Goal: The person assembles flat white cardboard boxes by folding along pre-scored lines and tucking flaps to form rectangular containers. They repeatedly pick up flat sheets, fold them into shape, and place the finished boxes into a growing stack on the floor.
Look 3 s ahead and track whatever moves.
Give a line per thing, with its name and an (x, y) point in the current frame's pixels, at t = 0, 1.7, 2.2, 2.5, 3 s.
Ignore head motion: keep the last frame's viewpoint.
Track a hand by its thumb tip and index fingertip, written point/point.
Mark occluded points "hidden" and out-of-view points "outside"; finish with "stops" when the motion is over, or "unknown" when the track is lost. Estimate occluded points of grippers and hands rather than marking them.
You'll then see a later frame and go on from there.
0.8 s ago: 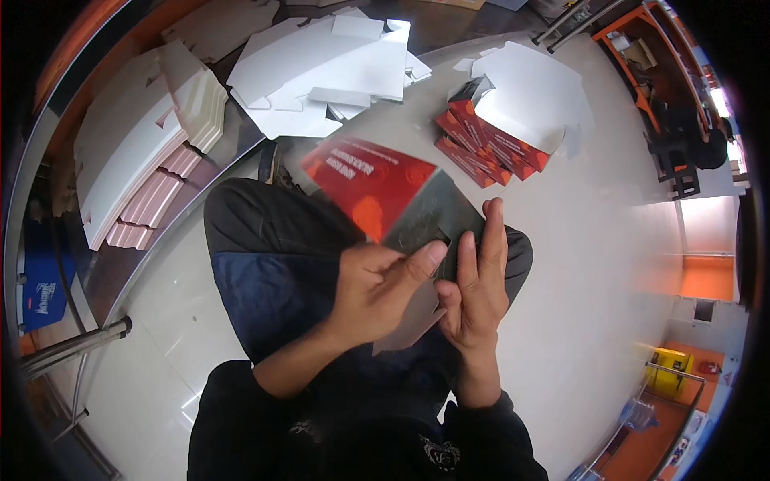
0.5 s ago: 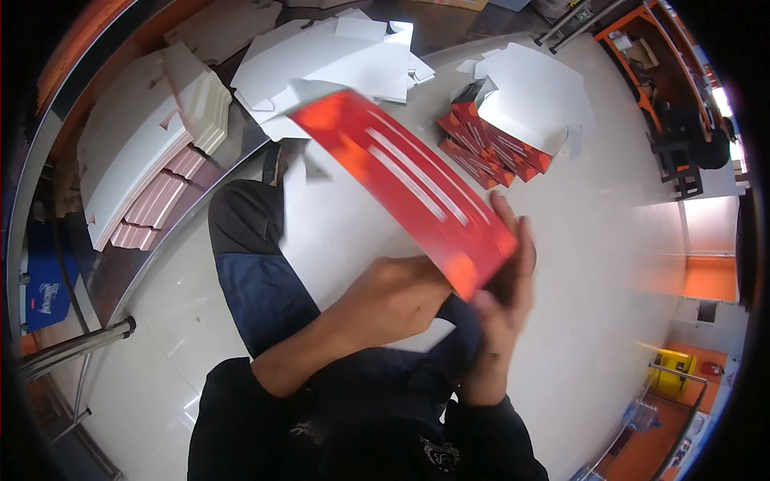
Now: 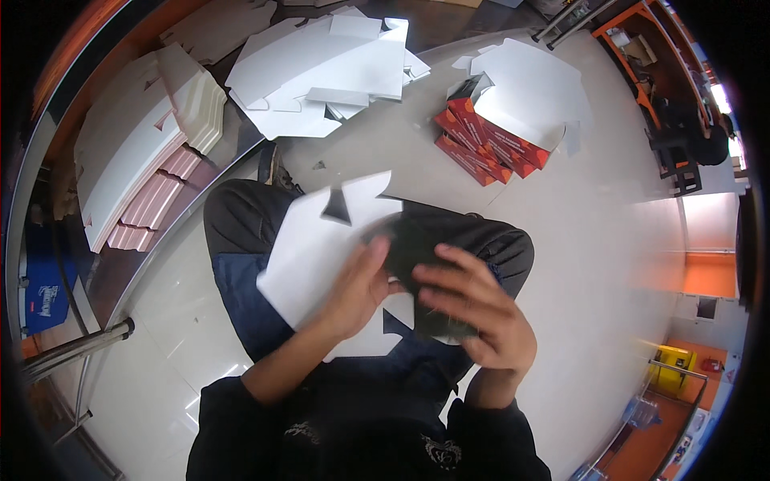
red and white cardboard box: (373, 265) (419, 218) (455, 122) (538, 64) (519, 77)
left hand: (395, 257)/(412, 235) (407, 244)/(420, 228) (450, 265)/(464, 228) (322, 173)/(323, 153) (344, 156)/(347, 148)
right hand: (458, 328)/(430, 292) (426, 295)/(430, 269) (488, 207)/(504, 171) (539, 113)/(553, 95) (531, 120)/(549, 108)

